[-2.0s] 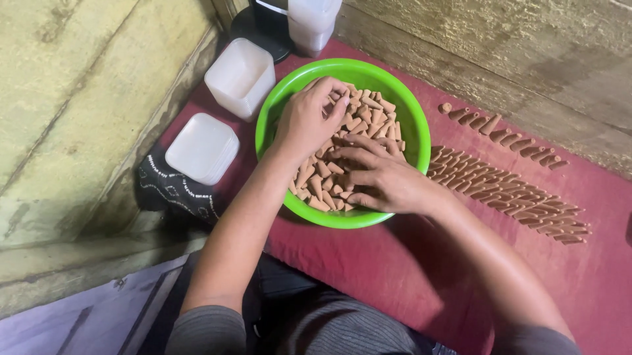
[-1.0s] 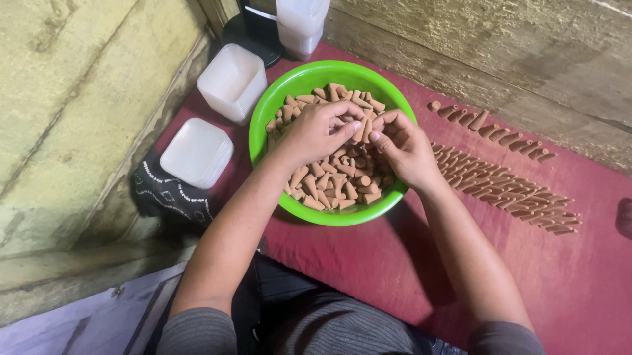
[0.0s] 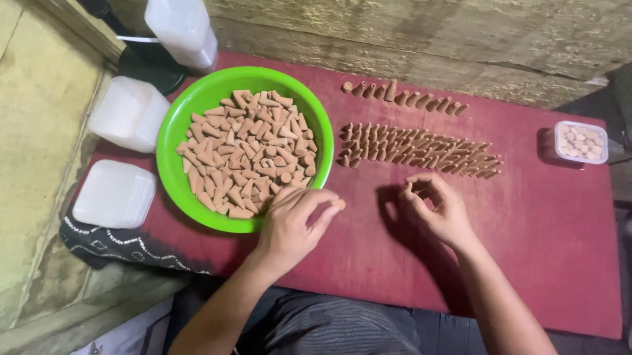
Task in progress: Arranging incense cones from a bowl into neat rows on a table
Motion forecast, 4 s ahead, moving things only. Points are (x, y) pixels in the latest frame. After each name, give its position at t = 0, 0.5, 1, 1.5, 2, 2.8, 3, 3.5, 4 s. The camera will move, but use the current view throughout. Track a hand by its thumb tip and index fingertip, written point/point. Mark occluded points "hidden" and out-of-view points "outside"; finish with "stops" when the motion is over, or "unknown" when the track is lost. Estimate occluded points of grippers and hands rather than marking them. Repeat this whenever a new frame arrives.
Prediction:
brown incense cone: (338, 204) (372, 160) hidden hidden hidden hidden hidden hidden hidden
brown incense cone: (407, 188) (388, 161) hidden hidden hidden hidden hidden hidden hidden
left hand: (338, 207)/(338, 200) (371, 167)/(369, 162) (371, 160)/(368, 157) (374, 147)/(372, 148) (371, 151)/(369, 156) (184, 190)/(180, 166) (176, 190)/(184, 164) (183, 188)/(188, 163) (183, 188)/(191, 170)
right hand: (408, 194)/(407, 179) (391, 167)/(393, 159) (387, 167)/(388, 160) (381, 166)/(386, 161) (388, 165)/(392, 160) (292, 153)/(282, 127) (242, 134)/(242, 97) (263, 213)/(243, 162) (253, 160)/(242, 135)

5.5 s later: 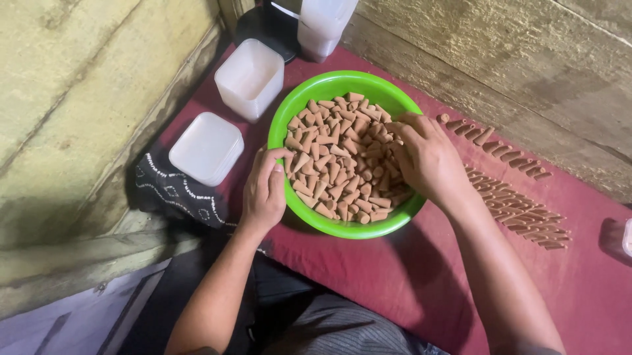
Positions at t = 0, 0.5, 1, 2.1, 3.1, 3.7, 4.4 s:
brown incense cone: hidden hidden (349, 123) (366, 112) (384, 108) (377, 109) (361, 115)
left hand: (274, 165)/(292, 156) (275, 166)/(291, 155) (275, 166)/(291, 155) (308, 155)/(314, 142) (307, 149)/(315, 133) (311, 157)/(314, 143) (343, 118)/(345, 109)
right hand: (396, 150)/(389, 128) (343, 141)/(334, 127) (351, 131)/(357, 122) (367, 122)/(362, 95) (383, 111)/(383, 92) (376, 113)/(375, 98) (366, 116)/(362, 96)

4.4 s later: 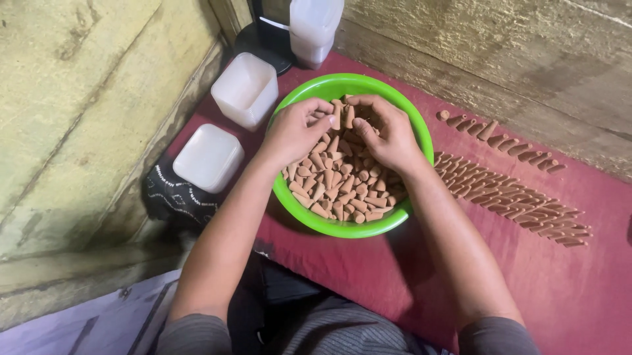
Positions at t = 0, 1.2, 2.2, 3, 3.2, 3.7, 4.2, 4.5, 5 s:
brown incense cone: (349, 116) (355, 118) (485, 252) (472, 201) (470, 201) hidden hidden hidden hidden
brown incense cone: (336, 117) (333, 112) (445, 248) hidden hidden hidden hidden hidden hidden
left hand: (333, 121)/(335, 111) (332, 116)/(334, 105) (445, 253)/(448, 246) (475, 203)/(473, 201) (468, 202)/(468, 199) stops
right hand: (354, 117)/(348, 97) (351, 119)/(347, 99) (487, 256)/(488, 246) (477, 210)/(481, 207) (473, 208)/(478, 205) (468, 208)/(474, 201) (478, 210)/(484, 206) stops

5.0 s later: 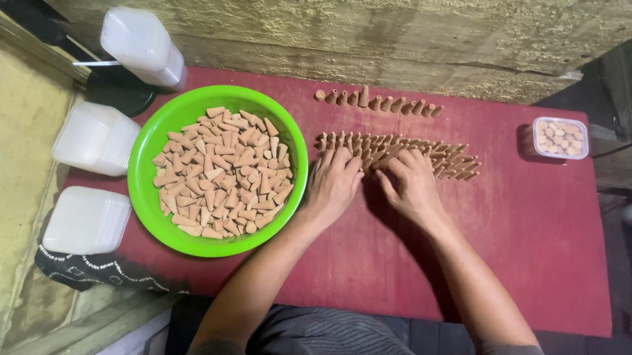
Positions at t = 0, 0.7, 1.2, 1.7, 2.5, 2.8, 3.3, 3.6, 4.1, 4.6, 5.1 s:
left hand: (359, 175)/(355, 168) (355, 188)/(350, 187) (295, 257)/(299, 247) (180, 230)/(159, 206) (180, 233)/(177, 206) (169, 236)/(146, 207) (172, 233)/(156, 206) (176, 232)/(170, 208) (177, 232)/(178, 212) stops
right hand: (378, 175)/(380, 169) (375, 177)/(379, 175) (308, 183)/(314, 190) (230, 245)/(207, 179) (211, 185)/(204, 174) (188, 246)/(165, 213) (216, 180)/(205, 169) (244, 225)/(236, 211) (242, 230)/(229, 223) (248, 227)/(243, 220) (231, 163)/(223, 164)

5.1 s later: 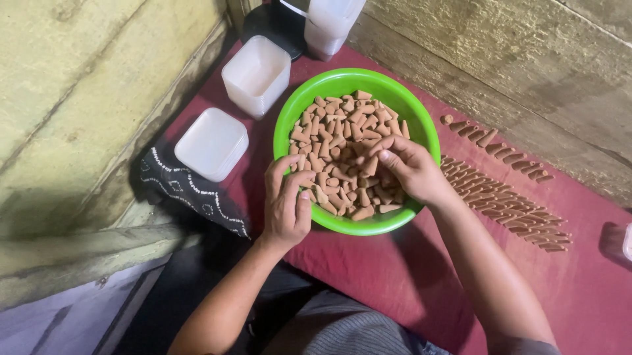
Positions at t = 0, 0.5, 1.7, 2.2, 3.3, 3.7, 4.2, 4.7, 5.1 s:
brown incense cone: (370, 166) (407, 134) (395, 136) (388, 140) (386, 141) (384, 141) (394, 151) (440, 264) (484, 256)
brown incense cone: hidden hidden (381, 205) (374, 144) (381, 139) (381, 140) (366, 116) (365, 231) (474, 246)
left hand: (304, 192)/(314, 176) (331, 193)/(354, 178) (381, 208)/(387, 207) (370, 152)/(377, 138) (379, 142)/(384, 136) (378, 141)/(383, 135) (363, 117)/(365, 106) (358, 233)/(364, 217) (474, 252)/(477, 247)
right hand: (378, 151)/(367, 148) (417, 132)/(415, 123) (404, 135)/(401, 125) (393, 142)/(393, 129) (386, 145)/(386, 133) (384, 146)/(383, 132) (394, 161)/(396, 141) (442, 270)/(437, 251) (484, 258)/(486, 249)

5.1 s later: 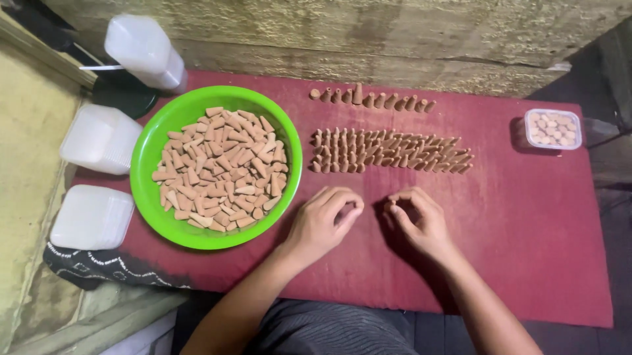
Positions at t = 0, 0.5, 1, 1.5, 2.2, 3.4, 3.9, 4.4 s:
brown incense cone: (389, 206) (382, 167) (381, 167) (379, 167) hidden hidden hidden hidden
brown incense cone: (355, 204) (361, 190) (366, 177) (370, 166) hidden hidden hidden hidden
left hand: (360, 210)/(359, 204) (374, 170)/(372, 166) (370, 169)/(370, 162) (363, 197)/(353, 199) (173, 201)/(169, 184) (155, 214)/(141, 176) (153, 214)/(150, 178) (154, 212)/(140, 178)
right hand: (390, 208)/(389, 198) (387, 174)/(387, 169) (385, 170)/(385, 164) (383, 174)/(390, 172) (244, 151)/(236, 123) (202, 215)/(199, 189) (206, 197)/(186, 171) (171, 226)/(155, 187)

